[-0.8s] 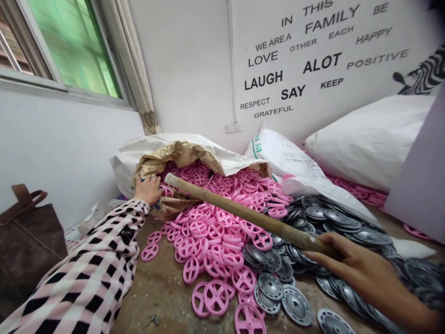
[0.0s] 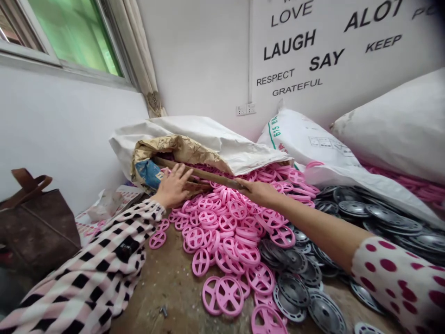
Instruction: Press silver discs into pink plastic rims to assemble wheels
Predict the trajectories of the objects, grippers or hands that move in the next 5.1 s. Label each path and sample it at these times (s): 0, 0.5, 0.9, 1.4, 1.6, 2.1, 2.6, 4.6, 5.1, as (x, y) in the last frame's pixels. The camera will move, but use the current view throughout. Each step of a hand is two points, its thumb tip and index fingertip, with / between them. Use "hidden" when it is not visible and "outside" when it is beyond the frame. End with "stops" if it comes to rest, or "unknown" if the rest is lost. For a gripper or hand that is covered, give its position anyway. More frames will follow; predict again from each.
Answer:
wooden stick: (203, 174) (218, 181) (203, 180) (231, 187) (238, 197) (259, 236) (259, 240) (204, 188) (220, 186)
left hand: (187, 188)/(190, 169) (209, 176)/(210, 172) (196, 178)/(191, 165) (222, 185)/(219, 174) (230, 195)/(226, 182) (247, 226)/(244, 205) (209, 286)/(187, 253) (195, 291)/(174, 270) (193, 292)/(172, 271)
right hand: (238, 189)/(236, 179) (241, 200)/(237, 200) (216, 187)/(219, 192) (249, 201)/(253, 208) (259, 218)/(267, 228) (292, 292)/(311, 312) outside/(344, 307) (236, 221)/(232, 205) (264, 213)/(259, 199)

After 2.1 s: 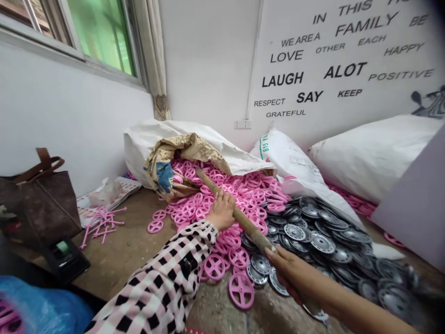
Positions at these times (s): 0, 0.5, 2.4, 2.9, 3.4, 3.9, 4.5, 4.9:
wooden stick: (243, 221) (244, 222) (207, 183) (218, 184) (251, 206) (269, 224) (216, 182) (217, 176)
left hand: (235, 216)/(235, 201) (204, 255)/(188, 231) (191, 261)/(174, 247) stops
right hand: (260, 250)/(271, 265) (298, 288)/(290, 264) (229, 209)/(226, 199) (249, 206)/(247, 197) (308, 243)/(301, 228) (353, 295)/(335, 270) (245, 198)/(239, 187) (243, 189)/(238, 179)

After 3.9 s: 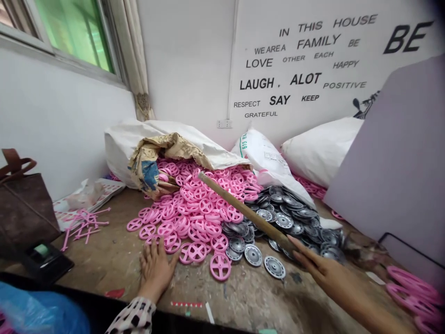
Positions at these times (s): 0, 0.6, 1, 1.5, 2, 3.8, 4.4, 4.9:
wooden stick: (242, 209) (198, 177) (199, 171) (228, 185) (242, 204) hidden (355, 213) (348, 213)
left hand: (176, 249)/(159, 238) (175, 248)/(160, 238) (174, 248)/(160, 237) (175, 249)/(159, 238) (183, 252)/(166, 235) (218, 261)/(203, 236) unknown
right hand: (296, 251)/(289, 237) (223, 189)/(219, 180) (222, 182)/(218, 173) (258, 205)/(258, 196) (283, 242)/(281, 229) unknown

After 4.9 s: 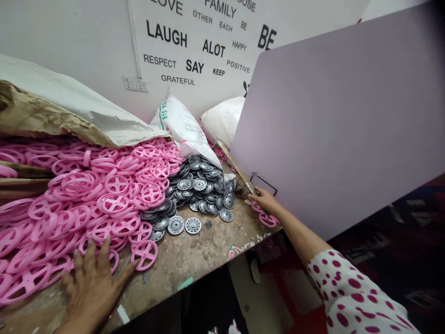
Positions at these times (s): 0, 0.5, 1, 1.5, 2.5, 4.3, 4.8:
silver disc: (226, 215) (226, 215) (226, 215) (226, 215) (226, 215) hidden (231, 224)
left hand: (125, 258)/(107, 237) (124, 257)/(103, 238) (119, 260)/(99, 242) (119, 261)/(99, 242) (120, 257)/(100, 240) outside unknown
right hand: (249, 195)/(248, 188) (246, 199)/(253, 185) (250, 199)/(260, 188) unknown

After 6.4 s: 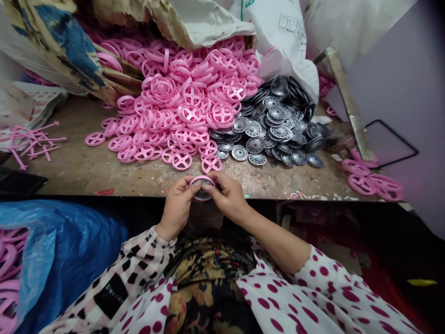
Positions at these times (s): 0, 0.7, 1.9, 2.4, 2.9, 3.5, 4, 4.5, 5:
pink plastic rim: (202, 184) (210, 216) hidden hidden hidden hidden hidden hidden hidden
silver disc: (202, 191) (210, 218) hidden hidden hidden hidden hidden hidden hidden
pink plastic rim: (181, 161) (181, 161) (181, 161) (181, 161) (182, 160) (192, 169) (197, 187) hidden hidden
silver disc: (239, 153) (239, 153) (239, 153) (238, 152) (240, 157) (194, 176) (198, 195) hidden hidden
left hand: (204, 182)/(200, 182) (190, 229)/(195, 222) (180, 216)/(184, 210) (177, 188)/(182, 189) (187, 165)/(174, 158) (193, 172)/(193, 169) (198, 188)/(199, 189) (201, 178)/(205, 177) (205, 164)/(203, 168)
right hand: (203, 186)/(202, 183) (214, 220)/(208, 213) (227, 170)/(227, 165) (238, 156)/(239, 148) (238, 159)/(239, 150) (199, 172)/(198, 169) (200, 188)/(198, 184) (222, 181)/(214, 176) (244, 154)/(237, 151)

